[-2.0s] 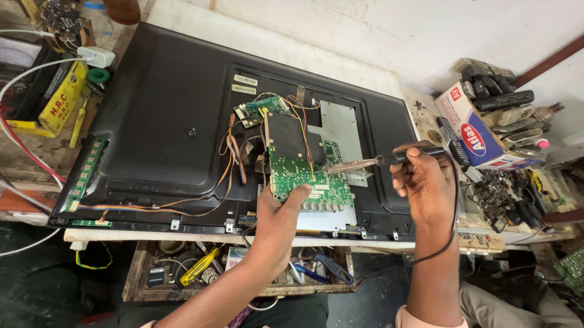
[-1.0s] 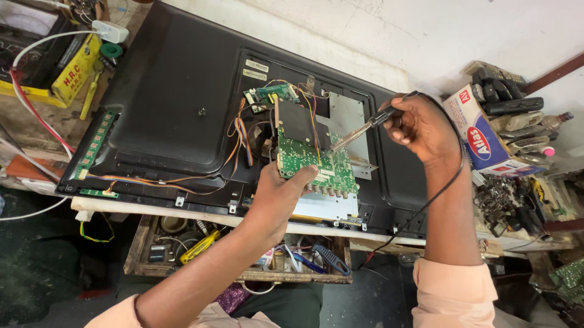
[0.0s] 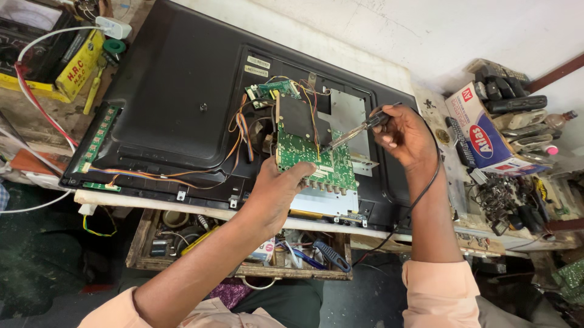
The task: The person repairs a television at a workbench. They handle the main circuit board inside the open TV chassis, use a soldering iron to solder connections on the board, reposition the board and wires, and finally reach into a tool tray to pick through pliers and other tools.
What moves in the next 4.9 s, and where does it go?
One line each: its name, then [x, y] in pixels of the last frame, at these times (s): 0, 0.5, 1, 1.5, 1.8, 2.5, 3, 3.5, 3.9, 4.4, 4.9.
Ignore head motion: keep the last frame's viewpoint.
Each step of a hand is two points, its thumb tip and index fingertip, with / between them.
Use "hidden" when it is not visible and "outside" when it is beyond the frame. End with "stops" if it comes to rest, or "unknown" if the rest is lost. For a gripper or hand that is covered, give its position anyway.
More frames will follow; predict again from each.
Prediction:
soldering iron: [370, 123] [370, 124] [376, 116] [362, 104] [363, 110] [371, 113] [371, 114] [385, 127] [380, 136] [385, 153] [386, 156]
left hand: [311, 167]/[314, 160] [311, 168]/[313, 161] [312, 167]/[313, 162] [311, 167]/[311, 159] [310, 168]/[312, 162] [310, 163]/[310, 156] [312, 166]/[313, 158] [312, 163]/[311, 158] [314, 163]/[315, 158] [314, 162]/[311, 149] [312, 162]/[309, 147]
right hand: [391, 108]/[377, 117] [390, 109]/[377, 119] [396, 98]/[388, 107] [382, 79]/[374, 90] [381, 88]/[375, 97] [389, 95]/[381, 103] [389, 97]/[382, 104] [415, 115]/[401, 120] [411, 125]/[401, 129] [418, 148]/[407, 150] [419, 152]/[408, 153]

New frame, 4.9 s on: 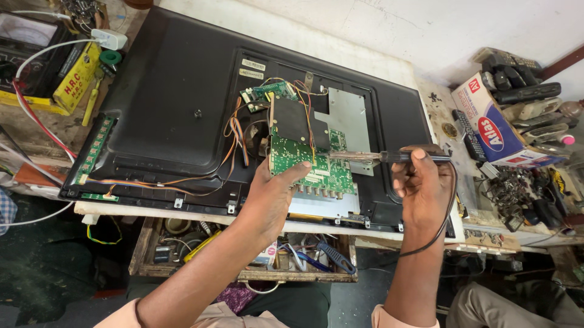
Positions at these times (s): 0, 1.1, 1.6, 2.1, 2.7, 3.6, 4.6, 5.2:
soldering iron: [385, 157] [384, 158] [386, 158] [385, 158] [385, 156] [512, 232] hidden [356, 228]
left hand: [307, 166]/[304, 151] [305, 165]/[301, 154] [305, 166]/[303, 155] [306, 167]/[305, 155] [305, 166]/[304, 154] [296, 163]/[298, 160] [304, 252]/[313, 233] [300, 255]/[314, 220]
right hand: [419, 152]/[408, 153] [420, 154]/[409, 155] [423, 154]/[411, 155] [420, 153]/[409, 154] [422, 152]/[410, 153] [533, 251]/[515, 241] outside [307, 258]/[346, 246]

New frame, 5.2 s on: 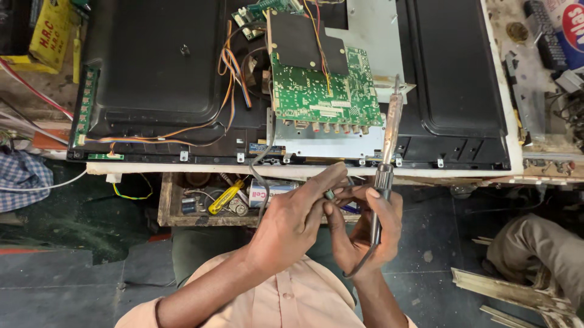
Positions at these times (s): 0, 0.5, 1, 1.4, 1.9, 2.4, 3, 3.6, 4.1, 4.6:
soldering iron: [385, 169] [397, 166] [402, 168] [401, 171] [405, 168] [405, 169] [392, 170] [389, 173] [388, 178] [416, 194]
small electronic component: [329, 194] [337, 196] [343, 202] [343, 202] [344, 209] [343, 207] [339, 209] [339, 212] [340, 214] [341, 209]
left hand: [322, 201]/[335, 163] [328, 201]/[334, 184] [331, 205]/[338, 185] [330, 205]/[338, 185] [326, 212]/[336, 196] [333, 209]/[343, 191] [335, 210]/[337, 201] [337, 213]/[336, 205] [337, 212]/[336, 209] [335, 216]/[338, 210]
right hand: [329, 205]/[373, 191] [343, 202]/[388, 189] [346, 203]/[391, 192] [344, 205]/[391, 194] [345, 208]/[396, 188] [355, 206]/[398, 187] [348, 207]/[384, 188] [348, 209]/[382, 192] [350, 213]/[376, 195] [389, 229]/[408, 211]

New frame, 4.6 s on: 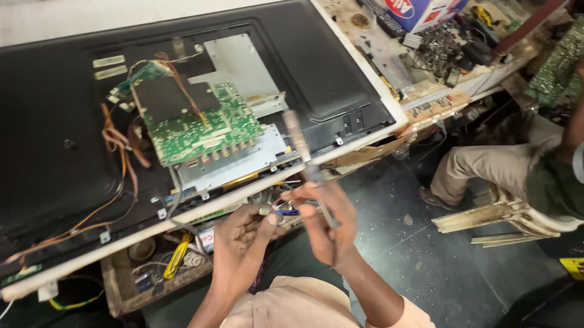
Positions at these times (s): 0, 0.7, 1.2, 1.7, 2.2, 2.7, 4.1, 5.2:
large green main circuit board: [196, 120] [196, 120] [196, 120] [196, 120] [199, 111] [200, 35] [211, 20] [212, 20]
soldering iron: [310, 169] hidden hidden hidden [267, 89] outside outside outside
small electronic component: [265, 210] hidden hidden [74, 156] stops
left hand: [271, 219]/[273, 213] [203, 198]/[228, 223] [32, 151]/[37, 126] [48, 146]/[37, 126] [170, 160]/[163, 123] [146, 18]/outside [210, 51]/outside [200, 42]/outside
right hand: [306, 207]/[310, 185] [422, 136]/[443, 120] unknown

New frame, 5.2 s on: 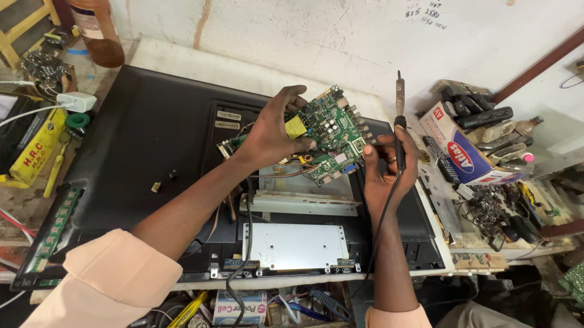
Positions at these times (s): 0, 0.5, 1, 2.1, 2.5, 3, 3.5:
large green main circuit board: [328, 134] [328, 133] [329, 130] [285, 207] [284, 204] [298, 195] [294, 196]
soldering iron: [400, 123] [400, 122] [398, 121] [344, 233] [353, 226] [383, 191] [384, 191]
left hand: [313, 146]/[304, 89] [310, 135]/[306, 94] [307, 125]/[305, 104] [239, 227]/[248, 223] [251, 223]/[247, 212] [290, 245]/[277, 237] [298, 251]/[289, 240]
right hand: [367, 149]/[397, 129] [366, 148]/[397, 129] [367, 147]/[398, 132] [320, 263]/[342, 258] [317, 259]/[348, 249] [348, 228]/[380, 211] [348, 227]/[382, 207]

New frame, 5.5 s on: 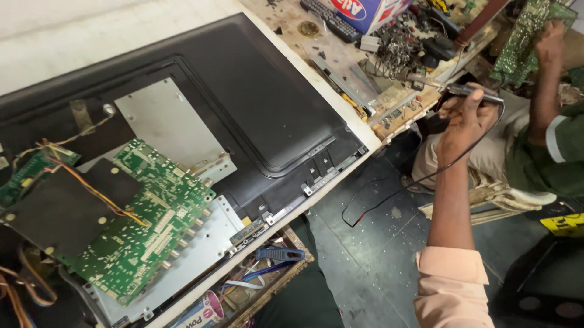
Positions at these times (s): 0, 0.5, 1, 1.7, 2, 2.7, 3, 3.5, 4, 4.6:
soldering iron: [454, 88] [420, 89] hidden hidden hidden hidden hidden hidden hidden hidden
wooden tool drawer: [237, 290] [237, 290] [237, 290] [209, 317] outside outside outside stops
right hand: [479, 93]/[472, 88] [426, 96]/[429, 88] [406, 217]/[403, 220] outside outside outside outside outside outside outside/[237, 316]

